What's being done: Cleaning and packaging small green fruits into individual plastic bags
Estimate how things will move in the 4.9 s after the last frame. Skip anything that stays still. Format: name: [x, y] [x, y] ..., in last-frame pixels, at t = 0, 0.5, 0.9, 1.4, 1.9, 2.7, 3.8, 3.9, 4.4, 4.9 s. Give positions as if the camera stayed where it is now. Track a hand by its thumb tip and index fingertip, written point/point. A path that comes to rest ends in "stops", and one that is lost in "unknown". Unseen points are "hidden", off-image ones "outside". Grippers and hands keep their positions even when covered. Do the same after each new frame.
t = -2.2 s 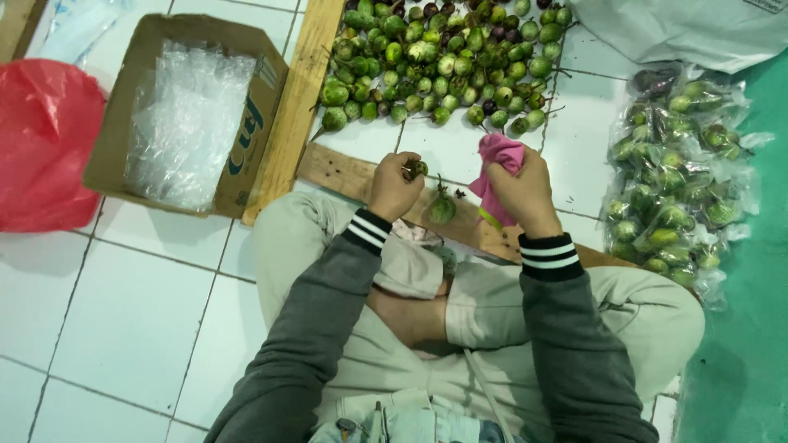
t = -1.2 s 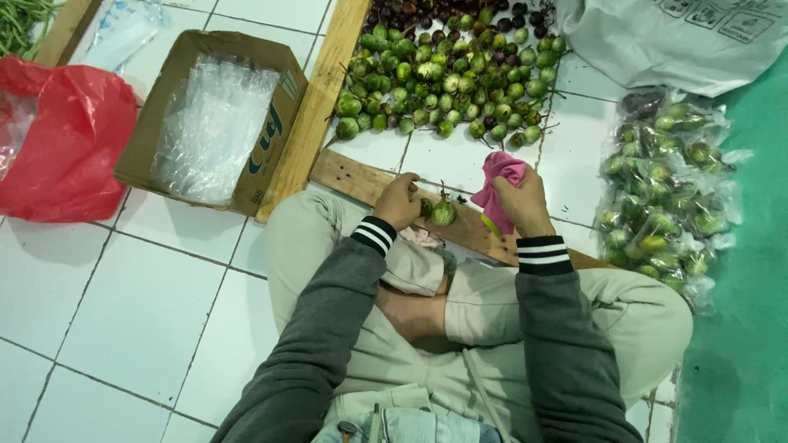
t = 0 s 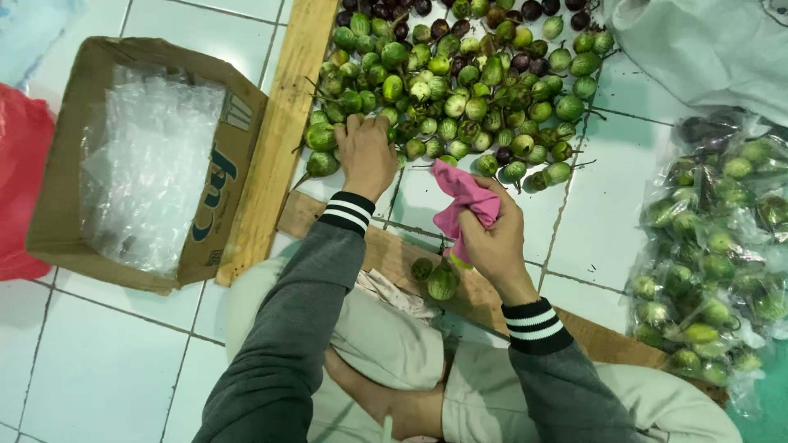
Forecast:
pink cloth: [465, 204] [479, 201] [465, 257] [470, 321] [483, 301] [481, 243] [486, 252] [463, 258] [476, 258] [468, 258]
small round green fruit: [374, 126] [402, 158] hidden hidden hidden [454, 234] [451, 234] [445, 237] [456, 241] [452, 241]
left hand: [390, 144]/[384, 127] [399, 150]/[411, 135] [460, 248]/[465, 232] [463, 298]/[466, 273] [469, 293]/[470, 273] [460, 219]/[458, 229] [438, 214]/[438, 230] [442, 225]/[437, 242] [446, 231]/[452, 235] [458, 248]/[456, 217]
right hand: [467, 215]/[460, 186] [473, 215]/[478, 188] [452, 255]/[459, 248] [448, 304]/[455, 284] [477, 273]/[480, 284] [473, 217]/[476, 226] [483, 235]/[472, 211] [445, 258]/[450, 225] [464, 242]/[463, 241] [447, 246]/[456, 223]

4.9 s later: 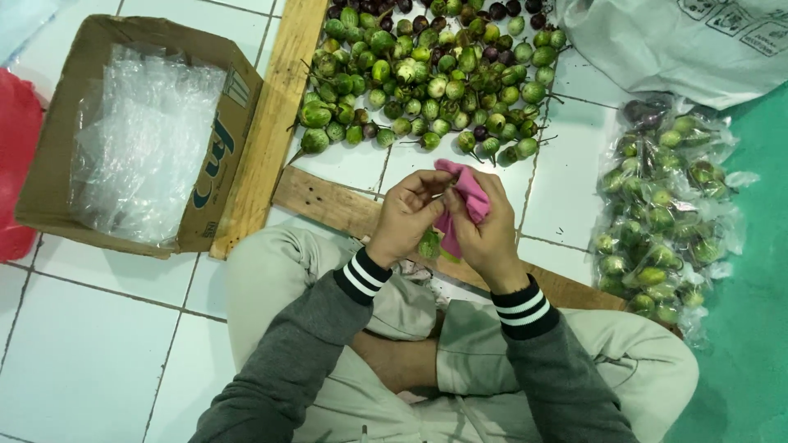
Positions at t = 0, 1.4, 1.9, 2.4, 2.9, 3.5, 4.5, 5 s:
pink cloth: [463, 199] [470, 203] [461, 198] [463, 201] [483, 201] [477, 210] [467, 199] [450, 189]
small round green fruit: [446, 193] [452, 194] [454, 192] [456, 190] [459, 188] [461, 201] [449, 182] [452, 187]
left hand: [451, 200]/[448, 173] [449, 201]/[451, 181] [448, 196]/[442, 176] [446, 191]/[445, 178] [461, 201]/[454, 178] [460, 213]/[460, 192] [440, 184]/[446, 180] [436, 189]/[443, 189]
right hand: [444, 189]/[451, 170] [471, 186]/[466, 182] [455, 193]/[456, 184] [452, 194]/[453, 183] [480, 182]/[476, 178] [471, 176]/[462, 188] [456, 191]/[467, 201] [434, 202]/[445, 161]

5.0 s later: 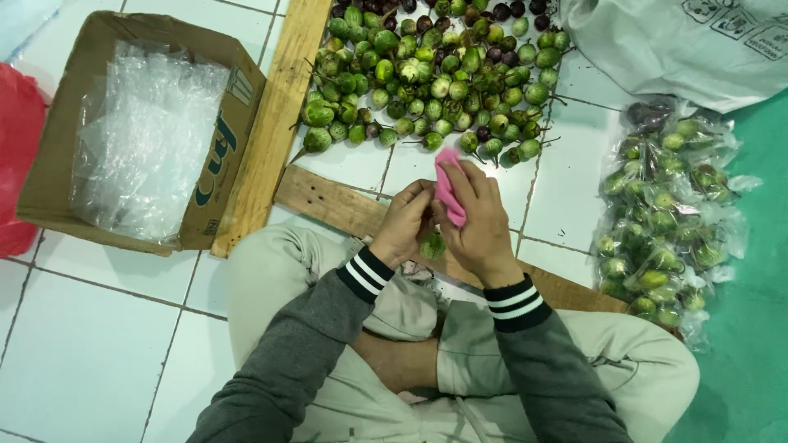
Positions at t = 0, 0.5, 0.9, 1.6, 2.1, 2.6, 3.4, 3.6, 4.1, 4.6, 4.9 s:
pink cloth: [449, 187] [479, 193] [465, 196] [460, 206] [465, 209] [491, 208] [471, 261] [471, 262] [466, 274] [477, 272] [477, 272]
small round green fruit: [451, 186] [453, 191] [449, 193] hidden hidden [452, 191] [397, 224] [398, 223] [402, 234] stops
left hand: [436, 188]/[442, 188] [441, 189]/[451, 191] [453, 196]/[459, 193] [462, 212]/[445, 171] [461, 207]/[453, 183] [456, 201]/[451, 177] [393, 237]/[396, 224] [394, 242]/[397, 225] [393, 244]/[393, 219] [254, 178]/[237, 163] [155, 197]/[128, 185]
right hand: [434, 201]/[445, 160] [475, 173]/[465, 173] [452, 188]/[454, 198] [451, 202]/[449, 162] [451, 190]/[450, 180] [474, 186]/[484, 185] [470, 268]/[498, 261] [468, 259]/[502, 255] [459, 255]/[485, 243] [312, 227]/[319, 212] [189, 196]/[182, 185]

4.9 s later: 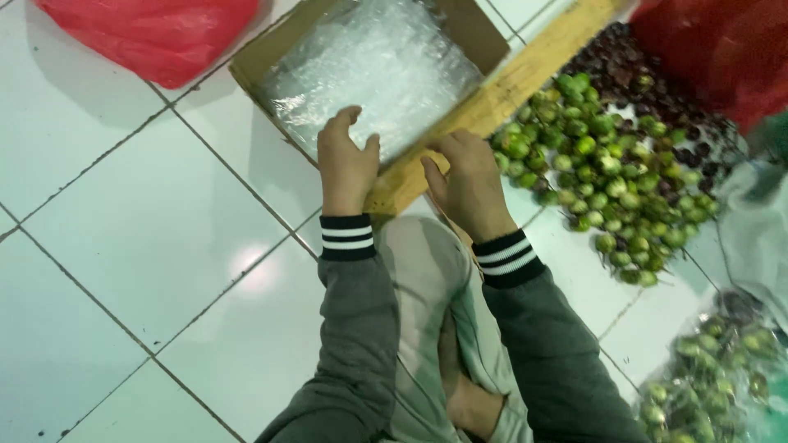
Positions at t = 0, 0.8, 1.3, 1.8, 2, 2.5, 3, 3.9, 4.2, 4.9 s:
small clear plastic bag: hidden [371, 90] [572, 111] [684, 195] [685, 237] [677, 263] [658, 277] [614, 289] [620, 310] [642, 300]
left hand: [374, 136]/[357, 110] [366, 104]/[364, 78] [509, 176]/[502, 126] [606, 257]/[586, 258] [630, 282]/[611, 286] [646, 309]/[640, 311] [608, 302]/[613, 297] [601, 284]/[597, 285] [607, 319]/[617, 294] [630, 296]/[623, 296]
right hand: [419, 160]/[424, 149] [388, 116]/[384, 112] [565, 135]/[554, 137] [679, 310]/[736, 293] [598, 320]/[657, 306] [629, 312]/[644, 300] [657, 320]/[661, 312] [634, 319]/[635, 294] [618, 326]/[644, 302] [633, 312]/[648, 294]

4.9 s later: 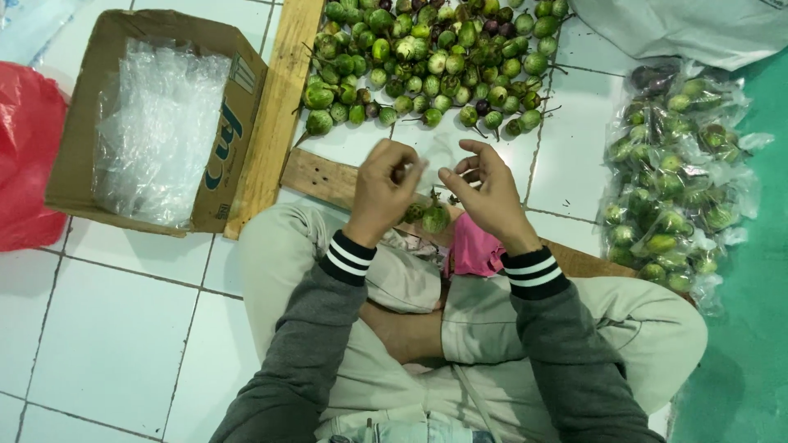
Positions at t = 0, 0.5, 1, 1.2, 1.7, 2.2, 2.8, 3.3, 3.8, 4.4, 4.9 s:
large green fruit with long stem: [435, 219] [435, 215] [460, 160] [444, 163] [444, 168] [447, 169] [440, 172] [447, 167] [441, 170] hidden hidden
left hand: [423, 162]/[416, 166] [399, 151]/[394, 159] [408, 159]/[404, 164] [423, 167]/[424, 173] [420, 166]/[422, 165] [426, 179]/[431, 158] [421, 174]/[428, 157] [418, 161]/[425, 149] [424, 161]/[430, 149] [409, 153]/[414, 145] [412, 154]/[417, 151]
right hand: [442, 172]/[462, 145] [420, 231]/[444, 205] [462, 169]/[464, 146] [436, 174]/[445, 152] [433, 181]/[454, 158] [434, 179]/[462, 160] [441, 188]/[452, 174] [462, 160]/[467, 157] [458, 158]/[463, 153] [416, 229]/[416, 204] [418, 234]/[420, 215]

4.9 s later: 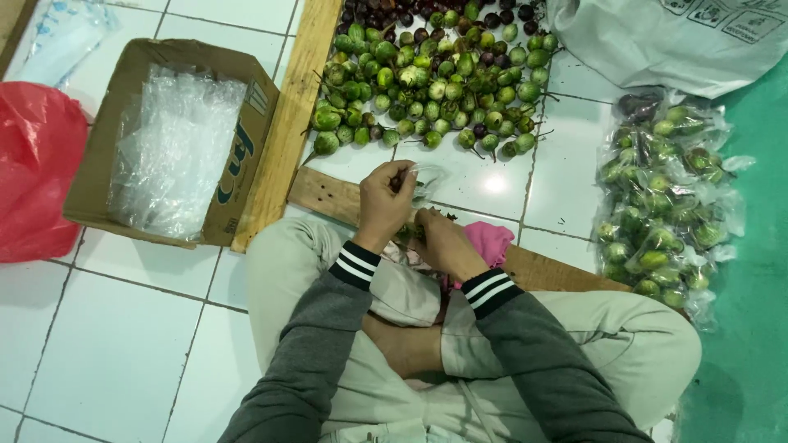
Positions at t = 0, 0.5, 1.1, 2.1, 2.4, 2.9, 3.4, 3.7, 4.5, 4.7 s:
small dark green fruit: [417, 230] [432, 184] [430, 178] hidden hidden hidden hidden hidden hidden hidden
small round green fruit: [404, 234] hidden hidden hidden [428, 192] [431, 188] hidden hidden hidden hidden
small clear plastic bag: [427, 181] [428, 185] [433, 184] [431, 185] [423, 188] [431, 193] [442, 194] [438, 198] [443, 187] [445, 190]
left hand: [411, 169]/[415, 167] [416, 172]/[422, 173] [420, 174]/[425, 178] [416, 184]/[410, 194] [413, 178]/[409, 196] [423, 182]/[418, 204] [431, 186]/[426, 208] [424, 194]/[421, 188] [427, 186]/[437, 174] [429, 190]/[437, 177]
right hand: [417, 247]/[418, 228] [426, 192]/[435, 173] [445, 188]/[441, 168] [407, 244]/[406, 239] [423, 205]/[428, 182] [438, 190]/[443, 190] [440, 196]/[457, 168] [443, 185]/[448, 189] [454, 195]/[448, 182] [463, 188]/[457, 176]

